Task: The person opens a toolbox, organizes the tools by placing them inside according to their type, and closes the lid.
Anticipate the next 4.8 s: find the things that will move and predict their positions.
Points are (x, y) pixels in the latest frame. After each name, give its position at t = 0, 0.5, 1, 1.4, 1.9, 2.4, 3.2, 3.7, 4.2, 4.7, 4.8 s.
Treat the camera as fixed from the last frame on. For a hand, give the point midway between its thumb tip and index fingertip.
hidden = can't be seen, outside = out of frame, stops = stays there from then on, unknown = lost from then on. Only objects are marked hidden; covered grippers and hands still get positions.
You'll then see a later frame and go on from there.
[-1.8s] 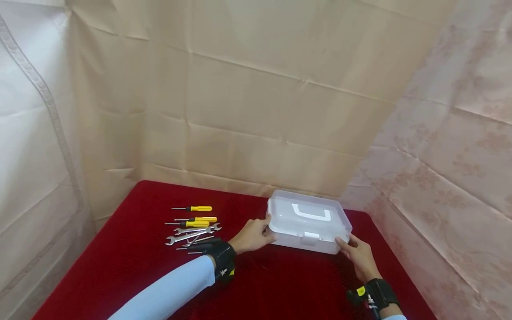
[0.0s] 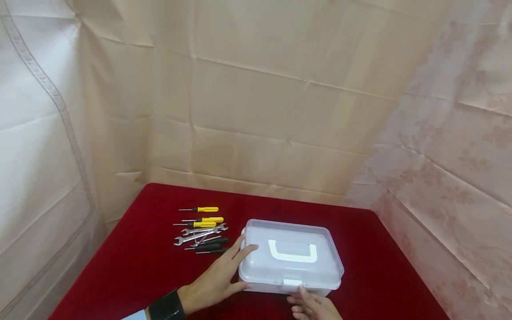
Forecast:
left hand: (255, 267) (256, 265) (258, 264) (257, 265) (253, 260) (253, 263) (250, 275) (248, 280) (246, 290) (244, 293) (244, 294)
right hand: (295, 293) (295, 291) (300, 290) (302, 299) (292, 313) (334, 290) (336, 280) (349, 257) (348, 228) (332, 212) (331, 212)

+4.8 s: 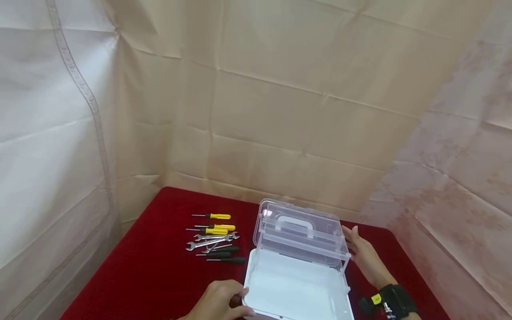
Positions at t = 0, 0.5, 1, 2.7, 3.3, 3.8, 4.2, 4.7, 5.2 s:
yellow-handled screwdriver: (210, 231) (210, 231) (210, 231) (207, 230) (205, 224) (212, 232) (215, 231) (222, 235) (226, 238)
left hand: (253, 305) (254, 306) (213, 262) (188, 235) (186, 234) (191, 240) (195, 240) (201, 243) (206, 246)
right hand: (346, 227) (343, 233) (344, 283) (344, 303) (349, 306) stops

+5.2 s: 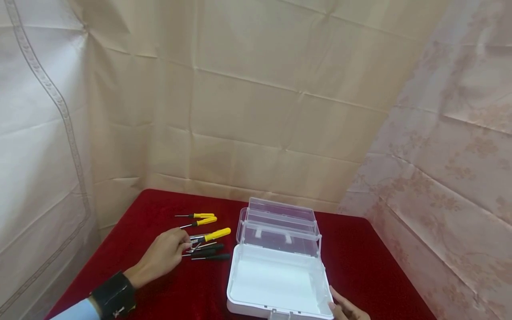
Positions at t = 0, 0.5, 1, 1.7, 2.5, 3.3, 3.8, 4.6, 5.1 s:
yellow-handled screwdriver: (210, 236) (215, 239) (219, 241) (223, 247) (231, 255) (236, 261) (241, 267) (247, 278) (249, 284)
left hand: (190, 245) (193, 247) (199, 250) (203, 256) (210, 262) (215, 269) (220, 273) (226, 281) (229, 283)

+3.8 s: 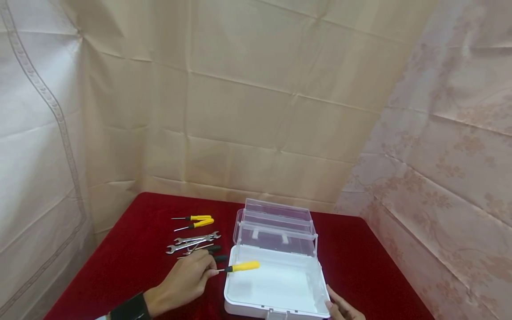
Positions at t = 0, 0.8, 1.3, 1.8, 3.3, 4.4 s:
yellow-handled screwdriver: (238, 268) (244, 279) (247, 285) (248, 292) (260, 302) (260, 302)
left hand: (217, 274) (223, 282) (226, 284) (231, 284) (174, 233) (175, 234)

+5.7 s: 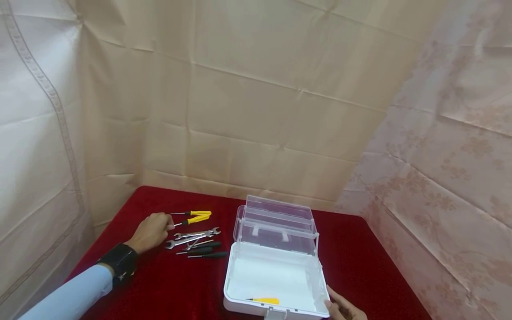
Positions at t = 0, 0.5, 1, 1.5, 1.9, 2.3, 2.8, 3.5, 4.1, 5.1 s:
yellow-handled screwdriver: (193, 220) (195, 222) (199, 228) (202, 231) (204, 232) (206, 234) (208, 235) (210, 235) (215, 239) (220, 245)
left hand: (172, 229) (175, 232) (179, 238) (181, 241) (184, 243) (185, 245) (187, 246) (189, 249) (193, 252) (197, 257)

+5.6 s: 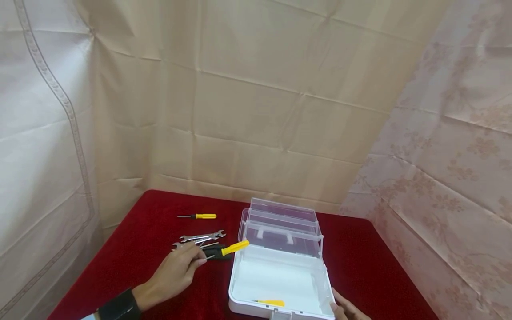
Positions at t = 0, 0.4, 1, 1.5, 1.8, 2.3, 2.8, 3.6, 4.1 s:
yellow-handled screwdriver: (228, 250) (230, 253) (236, 260) (240, 266) (242, 269) (244, 277) (247, 285) (266, 296) (266, 296)
left hand: (205, 262) (208, 265) (213, 270) (217, 274) (219, 277) (221, 281) (227, 281) (184, 228) (180, 216)

